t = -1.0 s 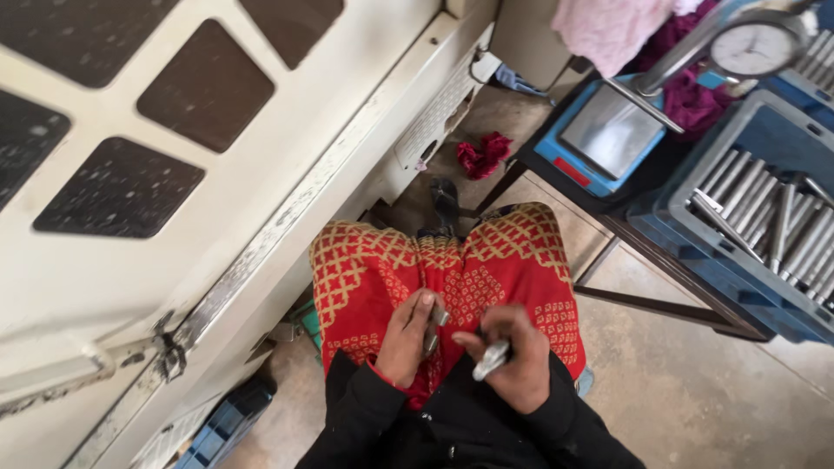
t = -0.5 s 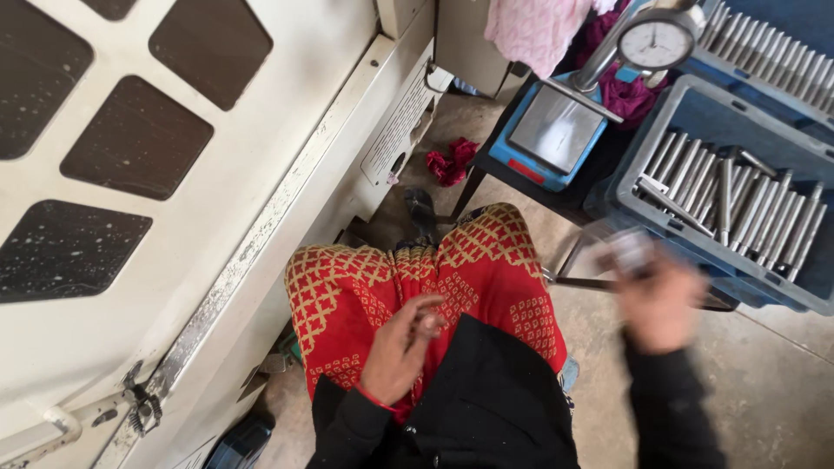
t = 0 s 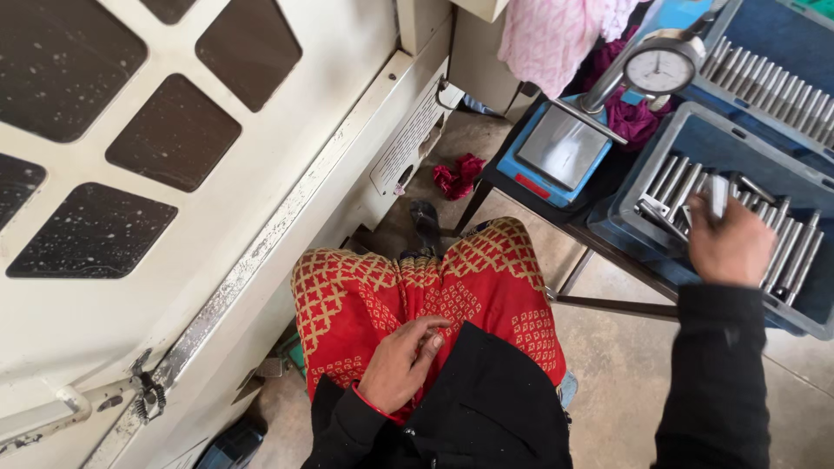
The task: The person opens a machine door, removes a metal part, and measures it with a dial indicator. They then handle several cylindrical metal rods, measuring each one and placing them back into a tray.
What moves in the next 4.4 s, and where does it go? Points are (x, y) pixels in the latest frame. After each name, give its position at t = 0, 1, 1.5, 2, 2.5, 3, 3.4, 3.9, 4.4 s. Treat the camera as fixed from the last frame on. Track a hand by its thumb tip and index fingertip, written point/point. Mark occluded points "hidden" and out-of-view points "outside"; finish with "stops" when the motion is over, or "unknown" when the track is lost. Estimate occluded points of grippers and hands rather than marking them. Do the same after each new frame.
pair of steel rods: (717, 199) (476, 312) (444, 348) (393, 364) (385, 370) (378, 373) (431, 381) (410, 378) (373, 372)
U-shaped steel gauge block: (653, 208) (451, 331) (407, 344) (397, 361) (401, 367) (396, 375) (399, 364) (394, 369) (388, 380)
square metal gauge plate with keyhole slot: (649, 266) (720, 243) stops
left hand: (438, 338)/(443, 322) (434, 321)/(471, 318) (394, 326)/(419, 320) (401, 332)/(420, 335) (402, 334)/(426, 342) (396, 338)/(426, 339) (399, 335)/(421, 341) (417, 352)/(420, 337) (384, 337)/(407, 338)
right hand: (689, 207)/(703, 210) (476, 319)/(474, 313) (475, 329)/(464, 292) (446, 361)/(440, 337) (441, 365)/(436, 350) (441, 369)/(441, 355) (435, 379)/(458, 375) (440, 361)/(425, 352) (427, 374)/(421, 355)

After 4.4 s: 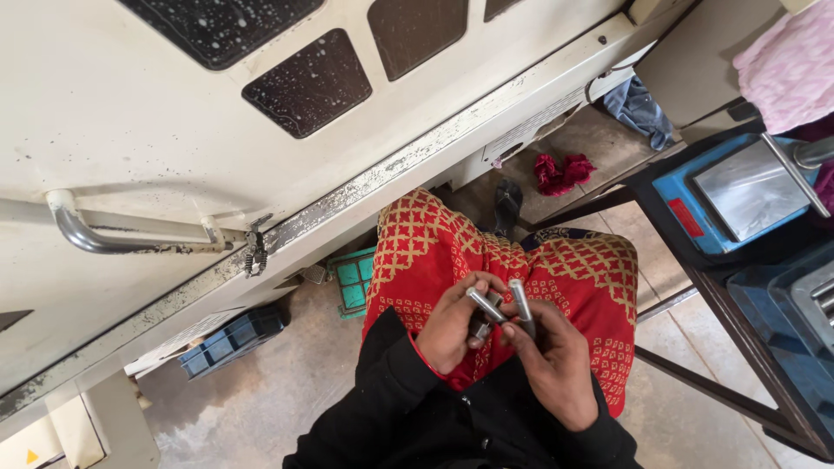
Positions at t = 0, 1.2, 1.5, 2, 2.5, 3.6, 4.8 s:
pair of steel rods: (506, 306) (815, 321) (826, 287) (814, 280) outside outside outside
U-shaped steel gauge block: (482, 319) (437, 296) (443, 294) (444, 289) (436, 285) (500, 307) (749, 283)
left hand: (479, 278)/(499, 289) (462, 267)/(474, 277) (472, 267)/(481, 277) (476, 266)/(486, 275) (465, 267)/(475, 274) (554, 292)/(562, 295) (424, 235)/(435, 228)
right hand: (509, 330)/(508, 310) (790, 320)/(778, 313) (823, 282)/(816, 273) (821, 269)/(808, 262) outside (730, 334)/(709, 316) outside

